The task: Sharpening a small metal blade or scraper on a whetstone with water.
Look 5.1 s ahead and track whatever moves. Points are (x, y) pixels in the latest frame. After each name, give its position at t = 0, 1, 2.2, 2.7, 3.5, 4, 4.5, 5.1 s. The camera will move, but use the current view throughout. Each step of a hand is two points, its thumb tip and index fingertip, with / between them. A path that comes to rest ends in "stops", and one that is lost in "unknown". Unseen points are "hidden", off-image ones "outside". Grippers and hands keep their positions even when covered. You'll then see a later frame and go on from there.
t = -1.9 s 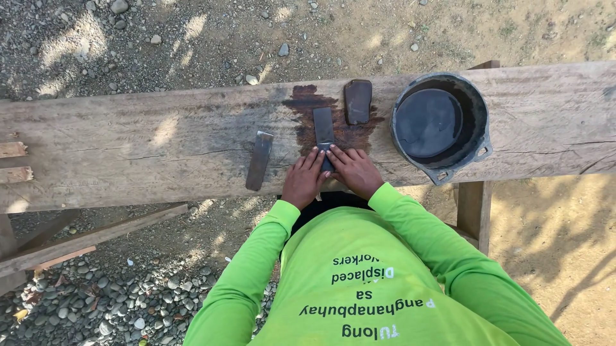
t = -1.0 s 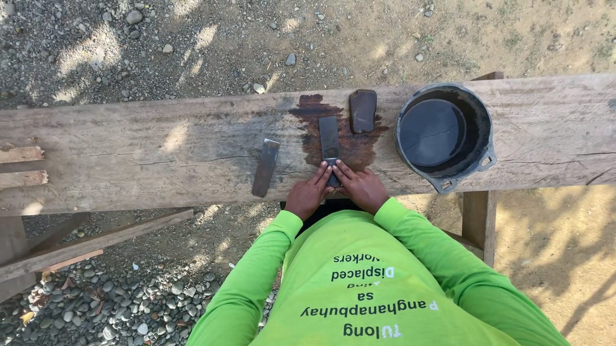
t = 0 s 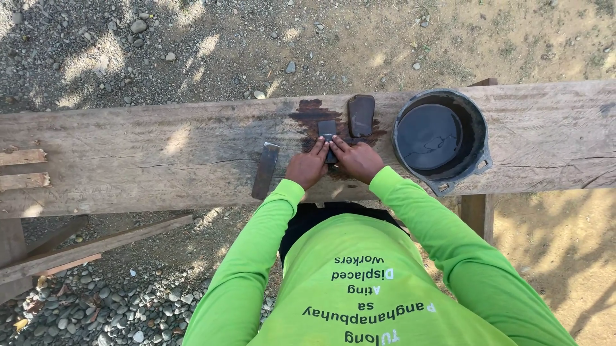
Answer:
small flat metal blade: (330, 148) (332, 175) (328, 147) (332, 171) (331, 174) (328, 151) stops
left hand: (324, 167)/(326, 143) (328, 191)/(330, 170) (320, 158)/(325, 142) (325, 183)/(328, 166) (325, 187)/(328, 169) (323, 166)/(326, 146) stops
right hand: (340, 164)/(333, 143) (349, 188)/(335, 167) (344, 157)/(332, 139) (342, 185)/(334, 165) (347, 185)/(334, 165) (345, 161)/(333, 142) stops

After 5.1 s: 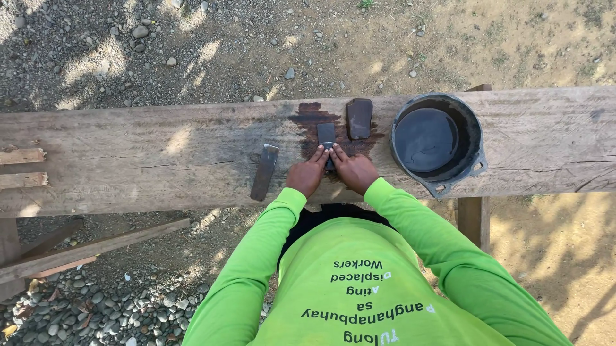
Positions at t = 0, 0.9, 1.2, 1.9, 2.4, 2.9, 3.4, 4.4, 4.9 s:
small flat metal blade: (328, 157) (328, 157) (328, 176) (329, 176) (328, 156) (326, 143) (327, 167) (327, 144) (327, 148)
left hand: (322, 167)/(326, 151) (321, 170)/(326, 153) (322, 188)/(326, 171) (324, 188)/(327, 171) (321, 170)/(326, 153) (320, 155)/(325, 138) (321, 180)/(325, 163) (319, 153)/(326, 139) (319, 158)/(326, 143)
right hand: (344, 167)/(333, 149) (342, 168)/(332, 152) (337, 185)/(332, 169) (338, 187)/(332, 170) (338, 168)/(332, 153) (337, 155)/(330, 139) (340, 177)/(330, 162) (341, 156)/(331, 138) (342, 158)/(332, 142)

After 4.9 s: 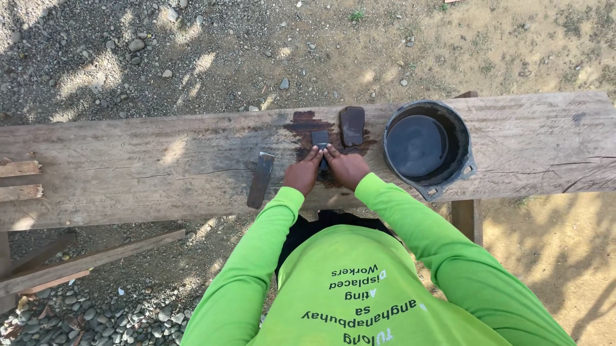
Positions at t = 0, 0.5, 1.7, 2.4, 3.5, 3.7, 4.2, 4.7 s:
small flat metal blade: (322, 157) (326, 183) (325, 177) (323, 187) (324, 176) (326, 182) (325, 170) (325, 149)
left hand: (314, 166)/(321, 151) (318, 192)/(324, 176) (315, 188)/(323, 172) (312, 201)/(320, 183) (326, 192)/(322, 172) (327, 199)/(323, 179) (328, 186)/(323, 165) (325, 168)/(322, 148)
right hand: (337, 166)/(327, 151) (337, 192)/(330, 175) (336, 188)/(329, 172) (332, 198)/(327, 182) (340, 186)/(330, 169) (340, 194)/(330, 175) (340, 180)/(330, 162) (336, 163)/(327, 144)

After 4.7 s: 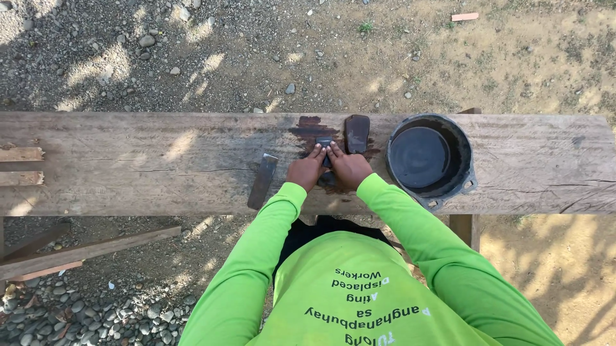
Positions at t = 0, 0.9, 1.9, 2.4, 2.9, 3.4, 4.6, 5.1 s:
small flat metal blade: (326, 154) (326, 188) (328, 157) (325, 165) (324, 187) (326, 191) (325, 160) (326, 171)
left hand: (326, 172)/(324, 153) (326, 204)/(324, 185) (327, 174)/(325, 156) (325, 181)/(322, 163) (323, 203)/(321, 184) (324, 205)/(323, 186) (324, 173)/(324, 158) (323, 185)/(325, 169)
right hand: (337, 168)/(329, 149) (337, 197)/(330, 181) (335, 170)/(331, 152) (334, 179)/(329, 161) (331, 198)/(328, 180) (331, 203)/(330, 185) (334, 175)/(329, 155) (337, 185)/(332, 165)

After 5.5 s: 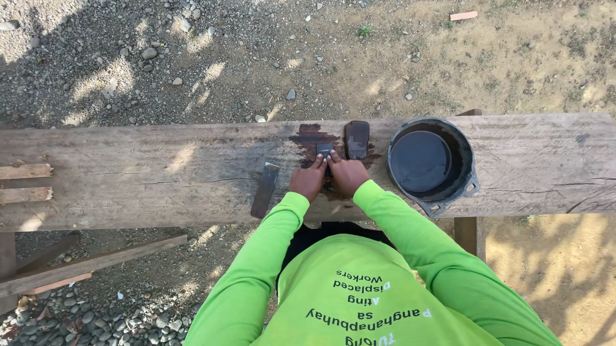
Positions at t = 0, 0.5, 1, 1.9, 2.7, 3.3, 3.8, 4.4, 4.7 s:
small flat metal blade: (326, 162) (327, 183) (328, 187) (329, 171) (328, 189) (327, 185) (328, 172) (327, 161) (327, 183)
left hand: (320, 173)/(324, 160) (321, 196)/(323, 180) (325, 200)/(326, 183) (319, 181)/(326, 169) (324, 201)/(326, 186) (325, 199)/(325, 183) (321, 181)/(325, 169) (321, 171)/(324, 159) (321, 194)/(324, 180)
right hand: (333, 180)/(330, 157) (333, 200)/(329, 177) (335, 206)/(332, 183) (336, 185)/(334, 171) (334, 201)/(333, 186) (335, 200)/(332, 184) (332, 187)/(332, 172) (332, 177)/(331, 161) (330, 195)/(331, 181)

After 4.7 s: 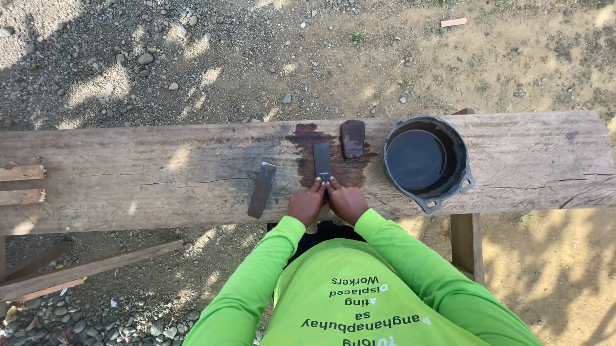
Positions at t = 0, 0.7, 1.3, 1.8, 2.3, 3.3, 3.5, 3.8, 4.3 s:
small flat metal blade: (324, 185) (325, 175) (324, 181) (323, 186) (320, 162) (325, 189) (325, 165) (324, 171) (324, 154)
left hand: (319, 197)/(322, 183) (321, 188)/(322, 174) (319, 194)/(321, 180) (316, 197)/(319, 184) (316, 168)/(320, 157) (318, 202)/(322, 187) (319, 175)/(322, 165) (320, 181)/(322, 171) (318, 162)/(321, 155)
right hand: (328, 197)/(329, 184) (331, 190)/(330, 177) (330, 196)/(328, 182) (330, 198)/(330, 188) (328, 175)/(325, 158) (333, 204)/(330, 188) (331, 177)/(330, 166) (331, 187)/(329, 170) (330, 170)/(331, 157)

